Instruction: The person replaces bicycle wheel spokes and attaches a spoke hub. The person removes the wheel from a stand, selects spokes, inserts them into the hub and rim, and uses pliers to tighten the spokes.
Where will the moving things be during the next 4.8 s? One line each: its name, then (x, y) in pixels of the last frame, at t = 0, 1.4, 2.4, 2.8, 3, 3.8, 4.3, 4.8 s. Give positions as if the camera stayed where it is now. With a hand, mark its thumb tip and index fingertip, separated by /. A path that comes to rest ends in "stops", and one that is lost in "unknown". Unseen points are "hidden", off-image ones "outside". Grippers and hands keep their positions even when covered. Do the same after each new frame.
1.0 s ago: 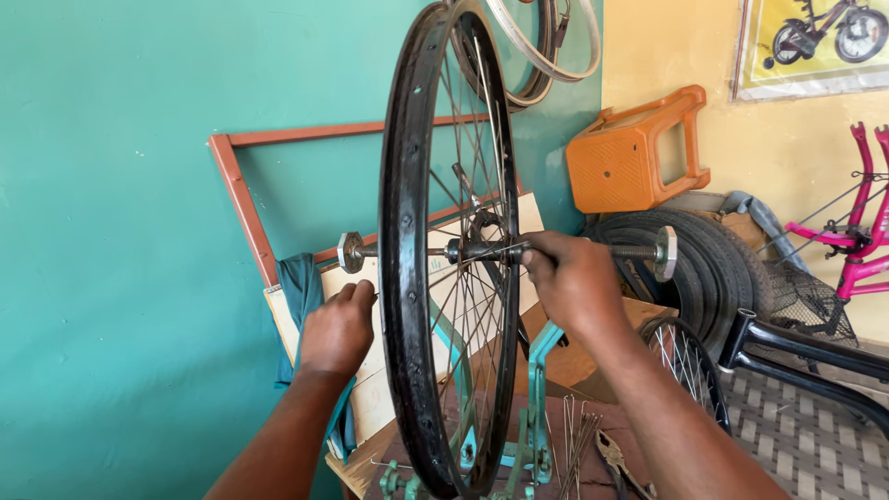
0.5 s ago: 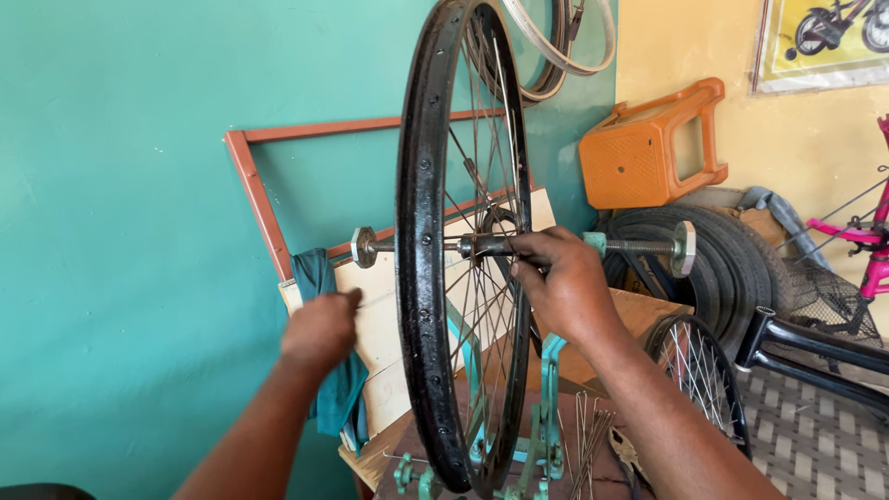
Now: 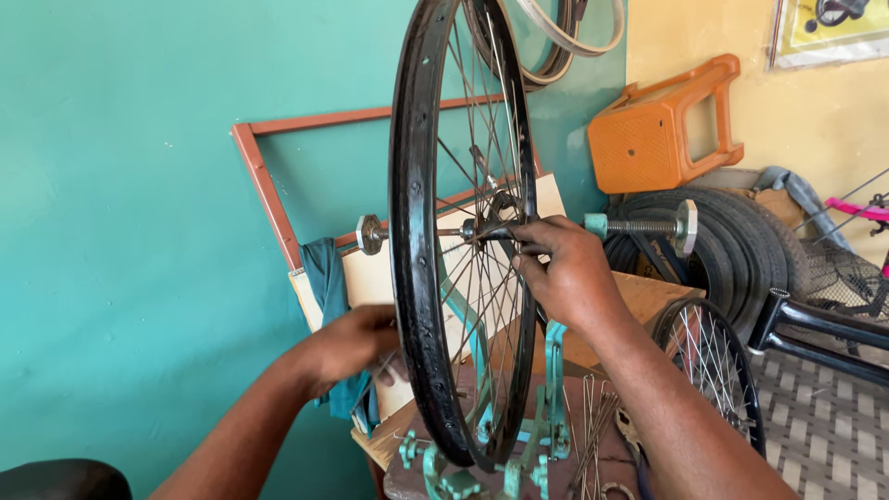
black spoked bicycle wheel: (465, 231) (464, 225) (458, 235) (460, 235) (452, 239) (479, 222) (492, 227) (488, 228)
thin metal spoke: (453, 285) (463, 295) hidden hidden hidden (448, 186) (472, 159) (455, 126)
left hand: (403, 342)/(411, 343) (485, 283)/(463, 307) (421, 267)/(425, 239) (411, 224)/(427, 198) (408, 214)/(420, 186) (425, 223)/(453, 183) (473, 194)/(461, 191) (447, 165)/(447, 162)
right hand: (517, 259)/(513, 231) (499, 289)/(519, 271) (480, 244)/(480, 225) (471, 205)/(467, 193) (446, 185)/(429, 175) (482, 161)/(485, 155) (497, 159)/(495, 153) (476, 145)/(484, 133)

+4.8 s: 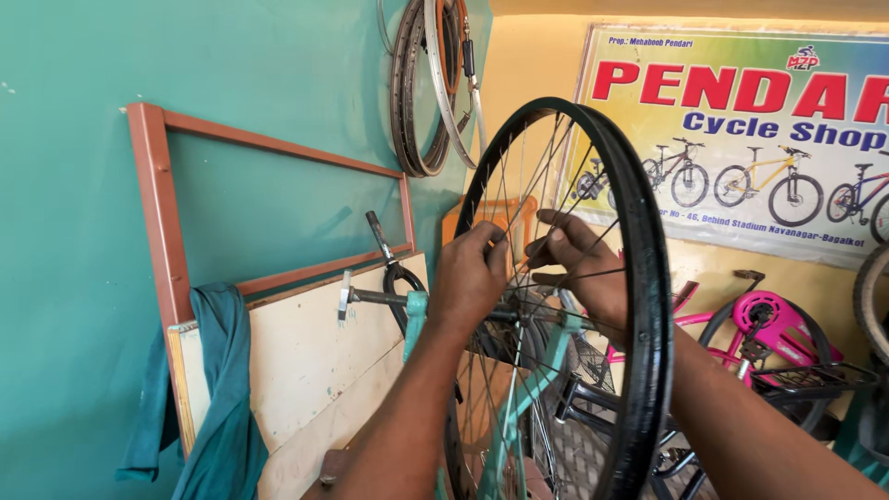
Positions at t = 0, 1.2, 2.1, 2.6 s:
black spoked bicycle wheel: (542, 308) (525, 336) (535, 345) (552, 343)
left hand: (504, 241)/(498, 237) (527, 201)/(526, 217) (534, 242)/(544, 243) (561, 220)/(555, 208)
right hand: (556, 232)/(538, 221) (546, 333)/(547, 327) outside outside

